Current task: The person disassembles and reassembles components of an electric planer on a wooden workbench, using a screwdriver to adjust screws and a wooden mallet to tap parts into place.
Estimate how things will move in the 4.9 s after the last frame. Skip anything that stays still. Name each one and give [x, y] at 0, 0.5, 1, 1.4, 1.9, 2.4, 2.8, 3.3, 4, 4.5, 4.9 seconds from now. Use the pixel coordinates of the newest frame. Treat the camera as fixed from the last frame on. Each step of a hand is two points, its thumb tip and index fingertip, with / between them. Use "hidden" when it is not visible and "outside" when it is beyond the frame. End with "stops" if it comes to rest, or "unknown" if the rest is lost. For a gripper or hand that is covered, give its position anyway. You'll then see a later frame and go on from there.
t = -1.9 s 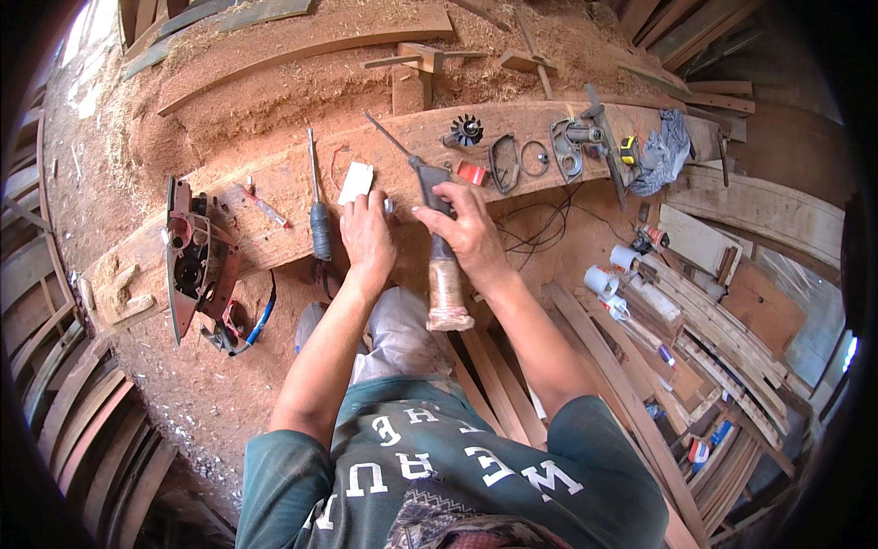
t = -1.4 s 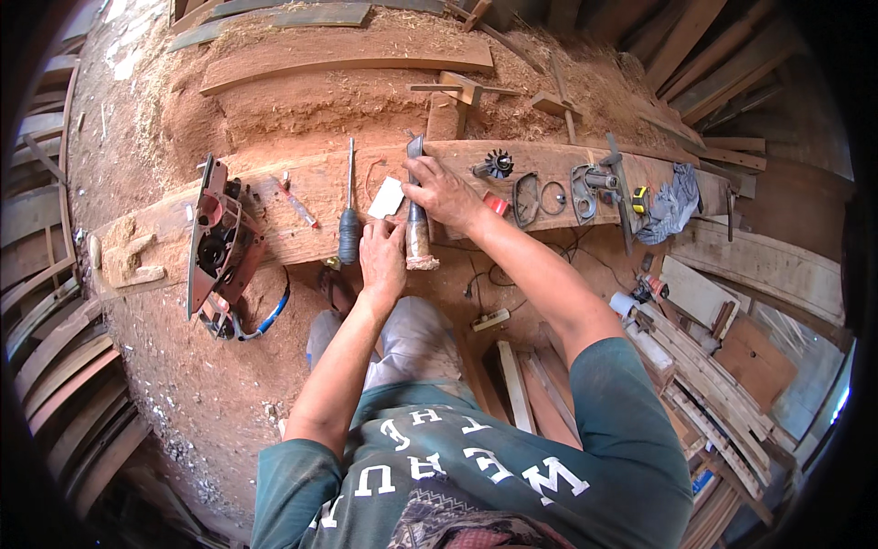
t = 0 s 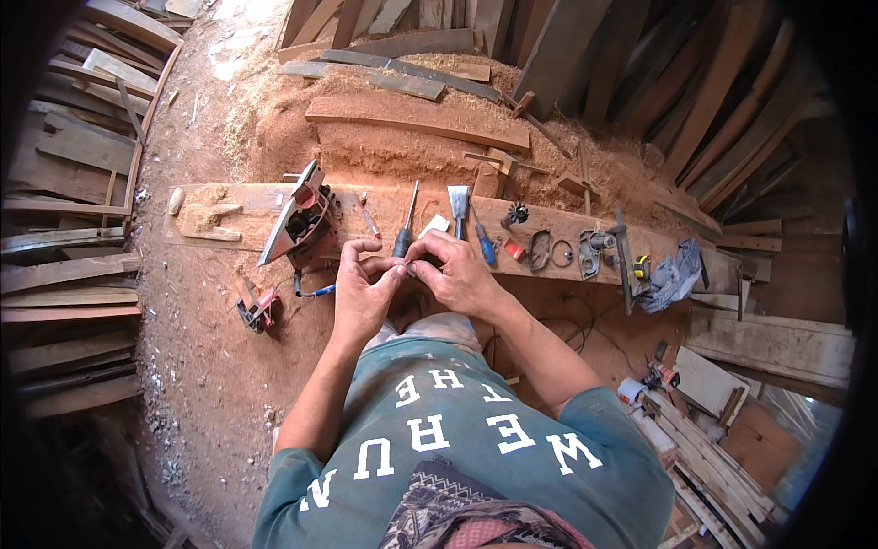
red electric planer body: [302, 217] [302, 217] [302, 217] [295, 219] [312, 228] [316, 246] [313, 244] [307, 232] [306, 240] [302, 232] [305, 239]
small white shim strip: [405, 265] [395, 271] [280, 265] hidden hidden hidden hidden hidden hidden [299, 211] [298, 209]
left hand: [401, 267]/[378, 249] [387, 264]/[362, 252] [288, 261]/[283, 251] [253, 244]/[260, 240] [292, 206]/[297, 208] [300, 217]/[304, 217] [303, 215]/[304, 217] [303, 216]/[302, 223] [300, 220]/[295, 223] [286, 222]/[291, 221] [292, 222]/[297, 222]
right hand: [413, 266]/[411, 257] [408, 265]/[408, 257] [355, 250]/[351, 241] [303, 204]/[305, 202] [304, 195]/[305, 193] [309, 207]/[306, 204] [305, 207]/[306, 205] [317, 212]/[312, 205] [322, 230]/[307, 219] [320, 231]/[308, 221] [322, 239]/[307, 231]

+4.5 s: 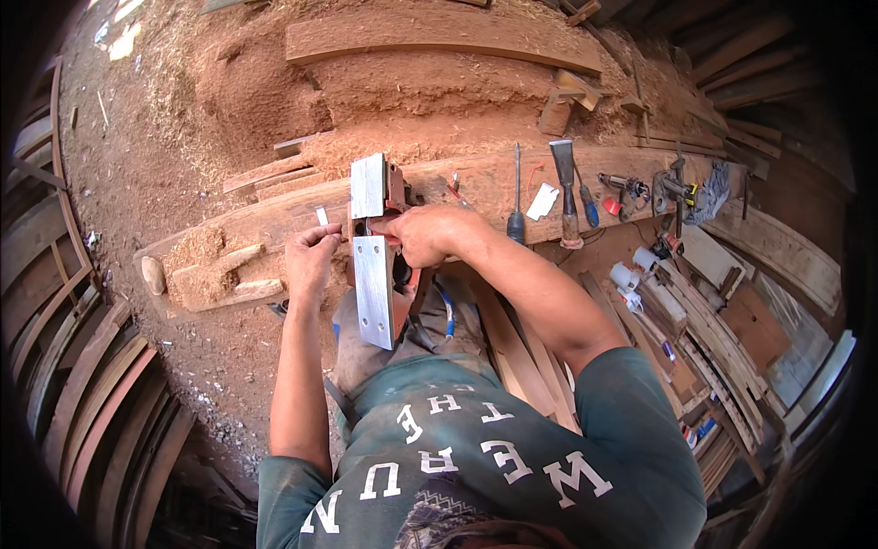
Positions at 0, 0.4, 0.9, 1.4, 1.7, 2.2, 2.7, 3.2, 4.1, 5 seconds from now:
red electric planer body: [379, 253] [381, 253] [380, 254] [380, 264] [381, 269] [384, 247] [384, 247] [384, 235] [364, 253] [361, 253]
long screwdriver with dark handle: [517, 198] [517, 198] [517, 198] [517, 198] [517, 198] [517, 198] [516, 207] [501, 184] stops
small clear tester screwdriver with red cap: [463, 204] [463, 204] [463, 204] [463, 204] [463, 204] [463, 204] [463, 204] [470, 203] [357, 240] [350, 235]
small white shim strip: [366, 228] [363, 227] [363, 224] [363, 228] [361, 230] [365, 228] [365, 228] [365, 228] [353, 232] [348, 233]
left hand: [335, 235]/[338, 228] [344, 233]/[349, 226] [348, 227]/[354, 224] [353, 235]/[356, 228] [352, 238]/[357, 229] [328, 254]/[332, 244] [324, 283]/[321, 268] [397, 289]/[346, 261] [353, 300]/[339, 253] [348, 302]/[339, 255]
right hand: [416, 251]/[376, 229] [421, 259]/[376, 241] [416, 251]/[364, 237] [377, 216]/[345, 185] [362, 215]/[322, 188] [451, 237]/[455, 227] [517, 224]/[526, 219] [474, 215]/[483, 206] [375, 241]/[364, 229] [377, 246]/[360, 234]

